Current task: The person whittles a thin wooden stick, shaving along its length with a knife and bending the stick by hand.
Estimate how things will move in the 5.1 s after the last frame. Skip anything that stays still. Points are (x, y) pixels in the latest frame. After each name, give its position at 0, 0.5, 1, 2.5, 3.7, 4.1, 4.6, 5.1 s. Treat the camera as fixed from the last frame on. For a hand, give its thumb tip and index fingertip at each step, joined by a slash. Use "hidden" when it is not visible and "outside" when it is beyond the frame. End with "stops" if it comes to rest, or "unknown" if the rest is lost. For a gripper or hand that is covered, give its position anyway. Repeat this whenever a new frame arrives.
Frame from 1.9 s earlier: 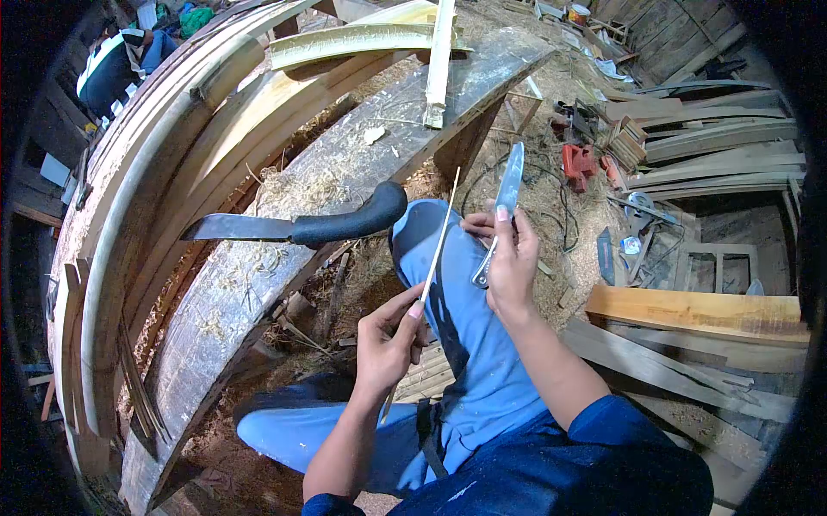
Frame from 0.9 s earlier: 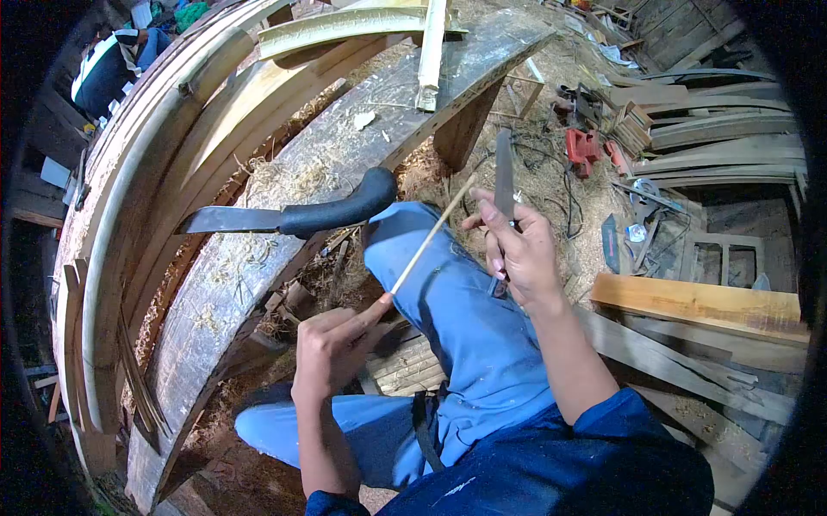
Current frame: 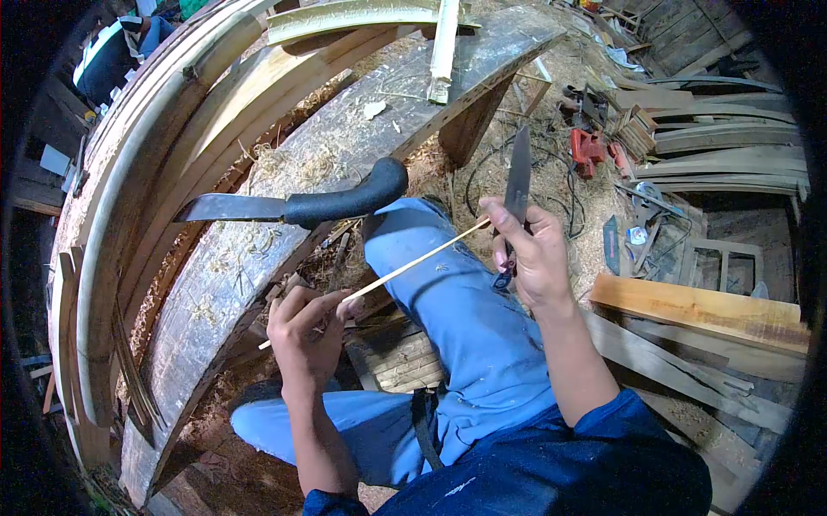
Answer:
thin wooden stick: (375, 284) (371, 275) (373, 272) (427, 292) (427, 307) (427, 307) (424, 313) (432, 310)
small pointed knife: (514, 213) (522, 211) (523, 208) (469, 286) (474, 278) (472, 277) (471, 275) (477, 278)
left hand: (351, 304)/(340, 294) (337, 301)/(324, 293) (331, 302)/(319, 290) (428, 303)/(428, 285) (425, 319)/(426, 301) (424, 319)/(425, 300) (418, 327)/(421, 308) (425, 322)/(429, 305)
right hand: (496, 210)/(484, 207) (503, 208)/(492, 208) (518, 201)/(504, 208) (476, 295)/(473, 286) (482, 287)/(479, 278) (476, 287)/(476, 278) (477, 283)/(475, 275) (485, 287)/(484, 278)

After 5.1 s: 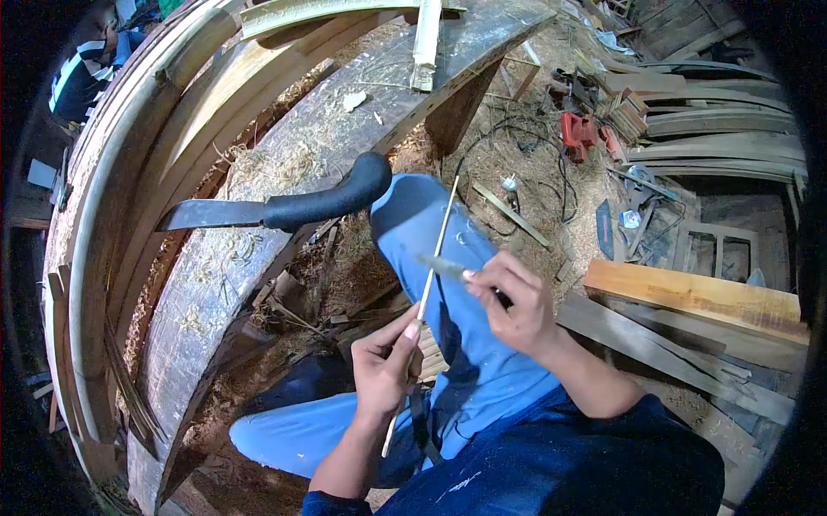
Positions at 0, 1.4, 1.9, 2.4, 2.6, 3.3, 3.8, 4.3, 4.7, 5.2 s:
thin wooden stick: (423, 311) (417, 316) (422, 335) (420, 309) (423, 324) (416, 325) (434, 297) (429, 304) (418, 308) (416, 306)
small pointed knife: (469, 276) (469, 279) (490, 244) (465, 290) (477, 270) (517, 250) (479, 288) (495, 272) (471, 274) (471, 270)
left hand: (416, 324)/(420, 304) (412, 325)/(418, 306) (415, 348)/(421, 331) (418, 316)/(425, 302) (415, 332)/(425, 319) (405, 347)/(414, 324) (432, 309)/(433, 289) (425, 315)/(427, 293) (425, 317)/(445, 329) (411, 313)/(437, 315)
right hand: (477, 285)/(476, 276) (474, 287)/(474, 280) (493, 256)/(497, 252) (472, 300)/(472, 293) (482, 278)/(483, 275) (518, 259)/(520, 254) (475, 298)/(486, 291) (498, 290)/(490, 262) (480, 281)/(486, 260) (472, 291)/(484, 262)

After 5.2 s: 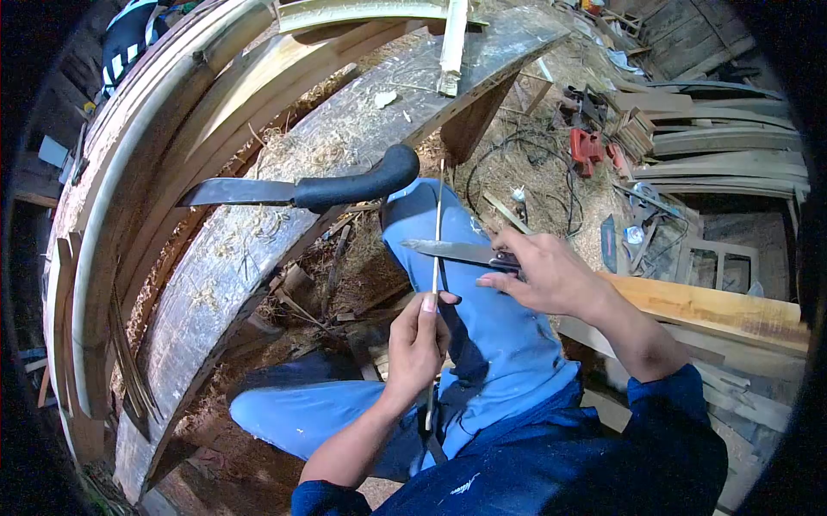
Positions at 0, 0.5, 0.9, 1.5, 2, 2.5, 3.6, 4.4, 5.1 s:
thin wooden stick: (434, 292) (449, 296) (449, 300) (446, 323) (449, 325) (452, 343) (444, 352) (441, 337) (443, 317)
small pointed knife: (488, 258) (477, 272) (478, 262) (484, 259) (496, 257) (524, 234) (505, 246) (496, 250) (490, 263)
left hand: (430, 296)/(453, 302) (446, 305)/(465, 308) (447, 307)/(464, 310) (442, 339)/(458, 343) (442, 344)/(460, 350) (441, 363)/(460, 371) (446, 361)/(446, 330) (445, 352)/(441, 320) (441, 327)/(447, 301)
right hand: (489, 276)/(500, 252) (472, 283)/(506, 283) (467, 276)/(502, 278) (475, 271)/(509, 272) (483, 269)/(517, 270) (511, 242)/(537, 257) (492, 258)/(523, 268) (486, 260)/(513, 271) (481, 272)/(511, 282)

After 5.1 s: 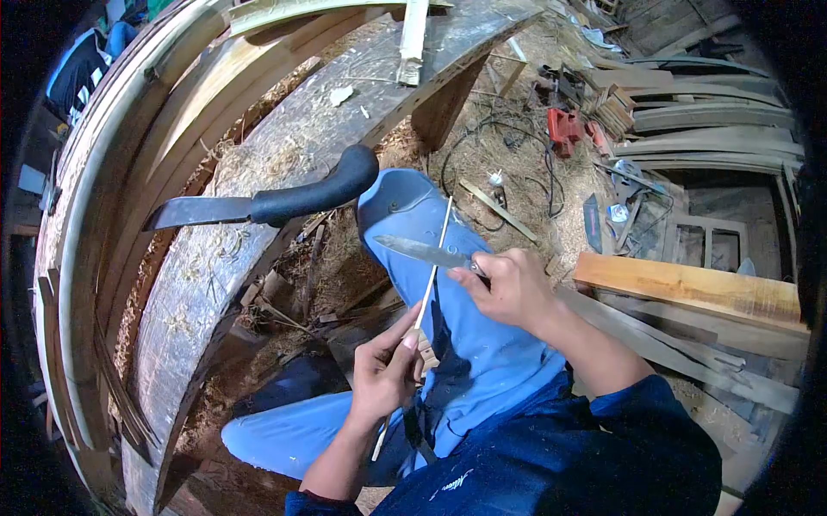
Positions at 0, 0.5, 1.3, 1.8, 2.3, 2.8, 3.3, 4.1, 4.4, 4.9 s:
thin wooden stick: (417, 325) (421, 356) (416, 330) (414, 351) (422, 347) (413, 299) (410, 322) (388, 356) (399, 347) (413, 306)
small pointed knife: (464, 263) (484, 236) (464, 262) (477, 251) (493, 237) (445, 286) (454, 263) (478, 236) (486, 237) (444, 288)
left hand: (416, 336)/(421, 307) (416, 365)/(423, 339) (410, 334)/(418, 312) (411, 357)/(419, 336) (416, 357)/(424, 332) (414, 296)/(418, 299) (411, 323)/(418, 326) (379, 363)/(387, 368) (395, 347)/(403, 348) (416, 305)/(418, 304)
right hand: (455, 274)/(488, 281) (474, 246)/(505, 260) (451, 273)/(487, 279) (468, 260)/(499, 270) (484, 248)/(512, 263) (435, 299)/(472, 300) (439, 275)/(475, 281) (469, 246)/(494, 263) (475, 250)/(498, 266) (429, 302)/(469, 302)

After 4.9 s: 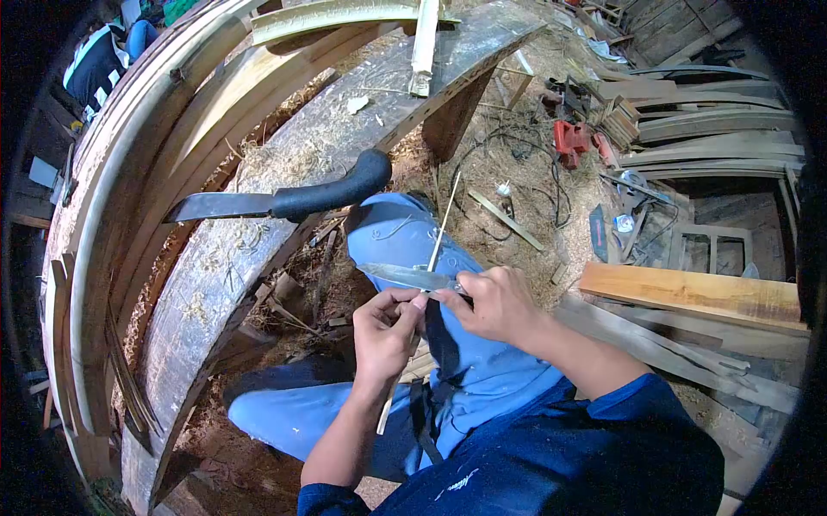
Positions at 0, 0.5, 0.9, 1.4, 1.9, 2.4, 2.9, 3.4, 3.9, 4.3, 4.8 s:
thin wooden stick: (421, 299) (413, 344) (423, 317) (428, 309) (415, 326) (417, 328) (421, 342) (426, 298) (420, 326) (423, 331) (417, 326)
small pointed knife: (451, 284) (476, 247) (453, 278) (475, 248) (453, 278) (467, 259) (494, 237) (460, 274) (467, 260) stops
left hand: (424, 298)/(426, 299) (405, 349)/(411, 352) (419, 315)/(426, 316) (410, 348)/(416, 351) (423, 310)/(430, 311) (409, 334)/(416, 334) (417, 350)/(423, 350) (429, 296)/(433, 288) (418, 327)/(423, 316) (420, 334)/(425, 323) (415, 328)/(424, 315)
right hand: (437, 296)/(475, 298) (465, 258)/(495, 271) (445, 286)/(478, 291) (467, 259)/(498, 269) (446, 285)/(480, 291) (455, 269)/(485, 275) (487, 246)/(508, 266) (450, 286)/(482, 294) (454, 270)/(487, 279) (456, 274)/(485, 283) (460, 274)/(490, 282)

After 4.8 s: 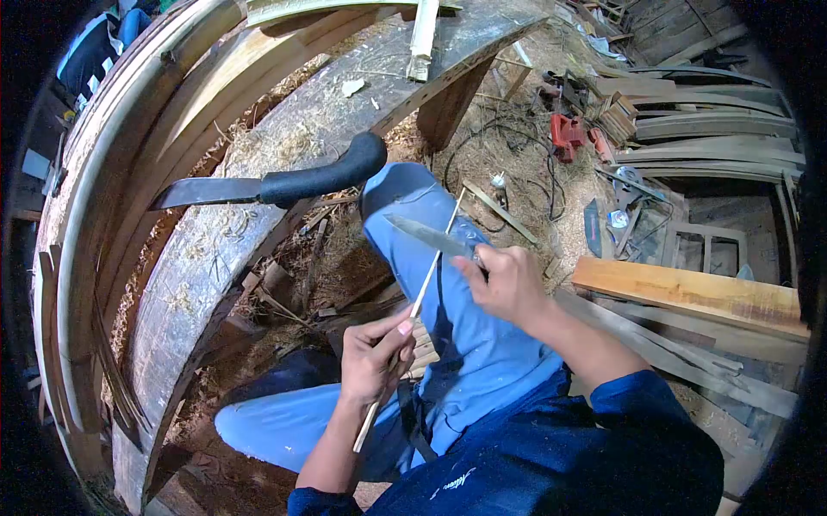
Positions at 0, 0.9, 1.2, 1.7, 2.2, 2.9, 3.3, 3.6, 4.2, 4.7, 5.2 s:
thin wooden stick: (411, 319) (419, 302) (408, 346) (414, 315) (414, 305) (386, 332) (419, 292) (415, 313) (400, 341) (414, 278) (416, 276)
small pointed knife: (467, 253) (455, 265) (479, 232) (475, 247) (453, 259) (485, 229) (445, 276) (458, 256) (490, 224) (456, 256) (452, 246)
left hand: (408, 321)/(417, 307) (418, 300)/(424, 288) (405, 352)/(411, 339) (410, 320)/(418, 305) (415, 299)/(417, 285) (379, 344)/(383, 326) (420, 286)/(424, 283) (413, 310)/(417, 301) (391, 349)/(398, 339) (415, 276)/(414, 261) (415, 279)/(415, 266)
right hand: (456, 265)/(487, 274) (443, 278)/(477, 283) (471, 246)/(500, 260) (467, 254)/(493, 268) (440, 272)/(475, 283) (476, 240)/(495, 256) (432, 289)/(466, 291) (446, 267)/(479, 275) (480, 236)/(504, 255) (448, 269)/(475, 273) (445, 257)/(471, 252)

